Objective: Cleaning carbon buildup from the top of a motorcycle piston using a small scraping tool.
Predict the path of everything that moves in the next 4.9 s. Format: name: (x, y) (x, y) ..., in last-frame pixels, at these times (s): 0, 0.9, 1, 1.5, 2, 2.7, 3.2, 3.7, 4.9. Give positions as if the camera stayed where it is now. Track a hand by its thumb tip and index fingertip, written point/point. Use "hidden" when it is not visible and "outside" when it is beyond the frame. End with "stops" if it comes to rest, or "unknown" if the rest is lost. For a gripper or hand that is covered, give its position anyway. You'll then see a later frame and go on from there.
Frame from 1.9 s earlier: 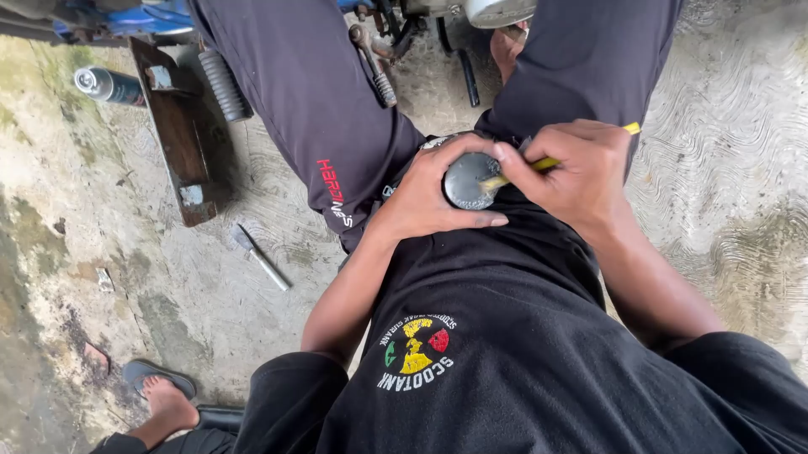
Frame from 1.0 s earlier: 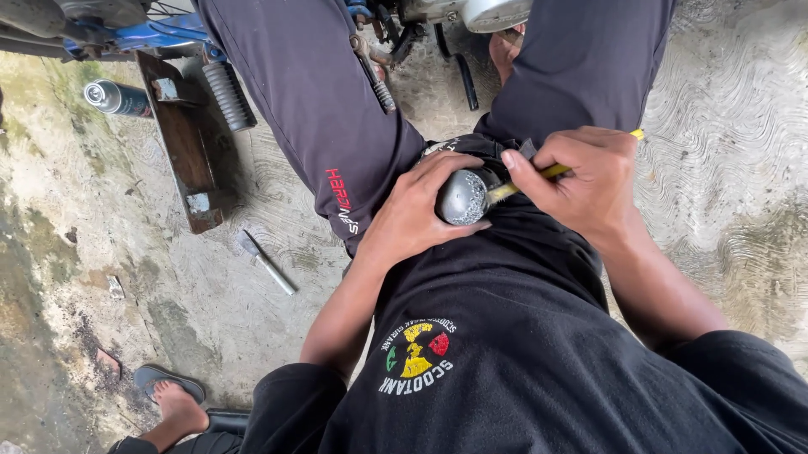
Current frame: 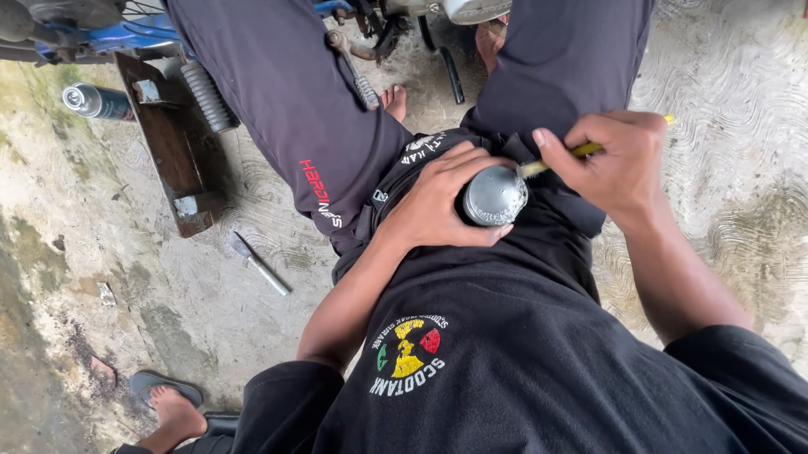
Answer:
yellow-handled scraping tool: (588, 149) (570, 181) (569, 178) (568, 189) (576, 172) (567, 176) (562, 181) (558, 189) (562, 178)
left hand: (502, 226)/(511, 172) (511, 244)/(513, 172) (509, 243)/(510, 170) stops
right hand: (546, 131)/(569, 152) (523, 165)/(563, 190) (524, 166)/(562, 184) (518, 179)/(560, 199) (534, 155)/(573, 179) (526, 159)/(566, 180) (520, 166)/(560, 190) (512, 173)/(555, 199) (524, 154)/(563, 185)

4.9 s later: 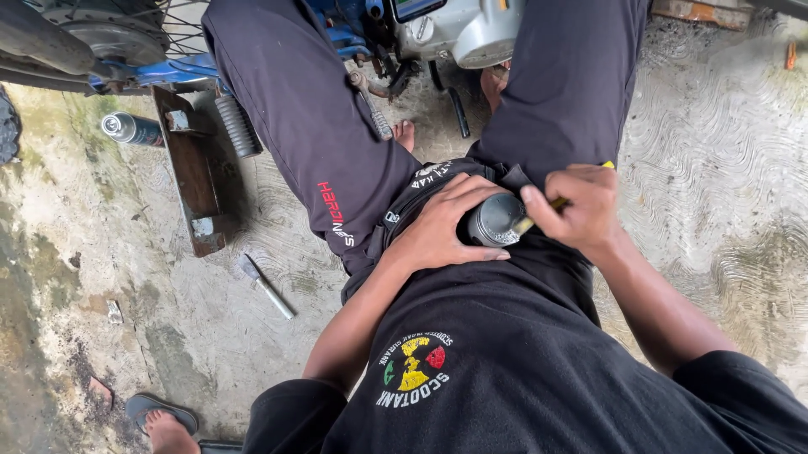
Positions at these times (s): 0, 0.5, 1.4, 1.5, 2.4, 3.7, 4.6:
yellow-handled scraping tool: (561, 203) (563, 199) (558, 198) (570, 188) (557, 197) (561, 202) (560, 196)
right hand: (525, 181)/(562, 210) (530, 180)/(564, 208) (525, 177)/(555, 204) (539, 166)/(568, 197) (520, 179)/(555, 208) (526, 174)/(557, 210) (528, 170)/(560, 207)

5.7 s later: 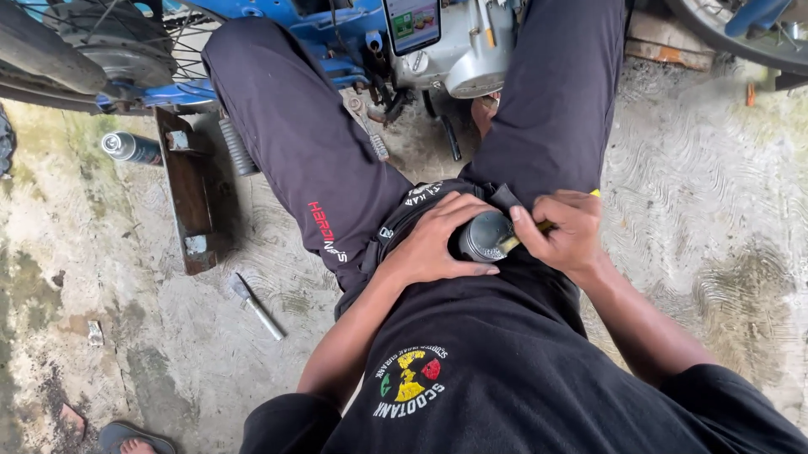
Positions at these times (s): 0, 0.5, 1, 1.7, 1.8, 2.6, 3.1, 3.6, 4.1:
yellow-handled scraping tool: (547, 224) (553, 218) (553, 206) (553, 224) (553, 210) (549, 220) (559, 216) (560, 206) (562, 200)
right hand: (514, 198)/(544, 231) (526, 192)/(553, 230) (530, 179)/(550, 215) (523, 199)/(550, 231) (523, 192)/(547, 214) (518, 193)/(547, 230) (532, 184)/(559, 228) (534, 178)/(560, 217) (534, 176)/(540, 212)

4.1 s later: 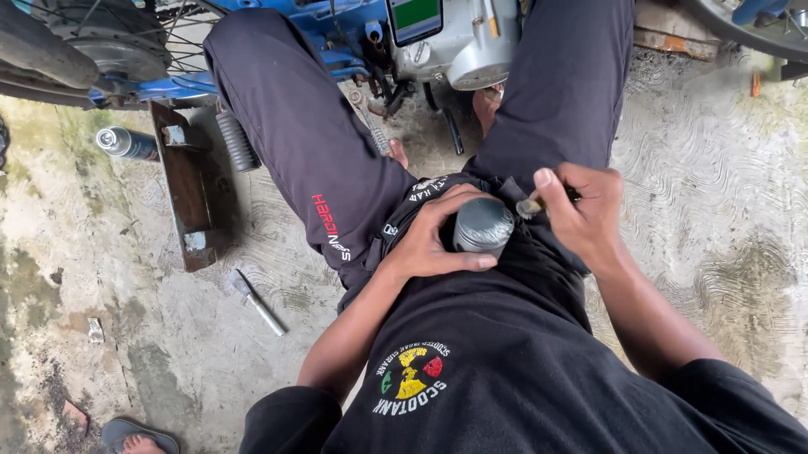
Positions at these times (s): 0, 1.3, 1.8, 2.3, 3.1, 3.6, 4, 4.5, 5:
silver metal piston: (482, 230) (453, 216) (447, 214) stops
yellow-handled scraping tool: (567, 195) (528, 195) (527, 198) (525, 198) (521, 201) (517, 208) (522, 197) (520, 202) (516, 205)
left hand: (495, 266)/(500, 206) (451, 199)/(477, 176) (448, 199)/(471, 178) (445, 197)/(469, 177) (440, 195)/(466, 175) stops
right hand: (539, 171)/(545, 208) (495, 195)/(502, 203) (491, 192)/(497, 202) (491, 192)/(496, 202) (482, 197)/(488, 205) (478, 205)/(484, 213) (488, 191)/(492, 201) (486, 196)/(491, 206) (480, 201)/(486, 210)

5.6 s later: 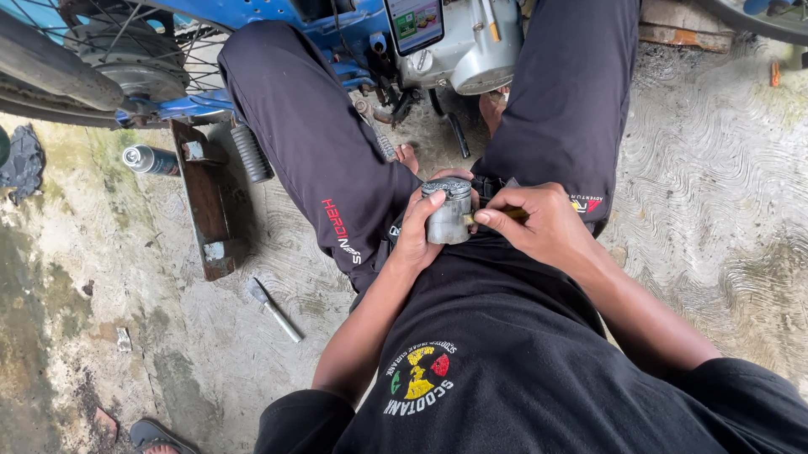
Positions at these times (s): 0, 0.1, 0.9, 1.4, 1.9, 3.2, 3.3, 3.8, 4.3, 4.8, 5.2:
right hand: (479, 212)/(486, 221) (489, 195)/(495, 203) (475, 224)/(482, 229) (478, 216)/(486, 222) (476, 226)/(484, 232) (472, 223)/(482, 228) (472, 224)/(481, 229) (474, 231)/(482, 237) (481, 206)/(489, 213) (484, 198)/(491, 209) (477, 223)/(485, 229)

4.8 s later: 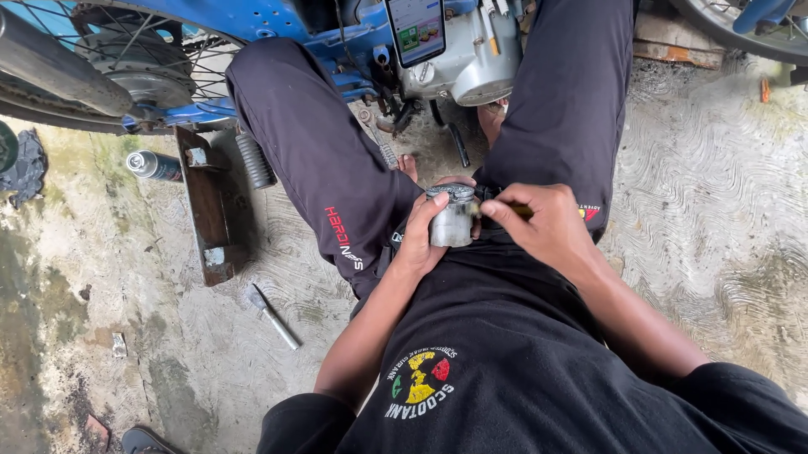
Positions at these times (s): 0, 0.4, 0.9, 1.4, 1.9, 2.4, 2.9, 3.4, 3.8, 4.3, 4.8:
yellow-handled scraping tool: (523, 211) (515, 227) (522, 216) (521, 212) (510, 228) (516, 218) (522, 204) (519, 215) (518, 218) (520, 209) (520, 202)
right hand: (487, 204)/(493, 216) (480, 229)/(488, 235) (489, 211)/(498, 221) (489, 205)/(494, 219) (475, 231)/(483, 237) (483, 214)/(491, 223) (491, 196)/(495, 211) (481, 212)/(494, 223) (483, 214)/(493, 223) (486, 202)/(496, 214) (489, 200)/(499, 209)

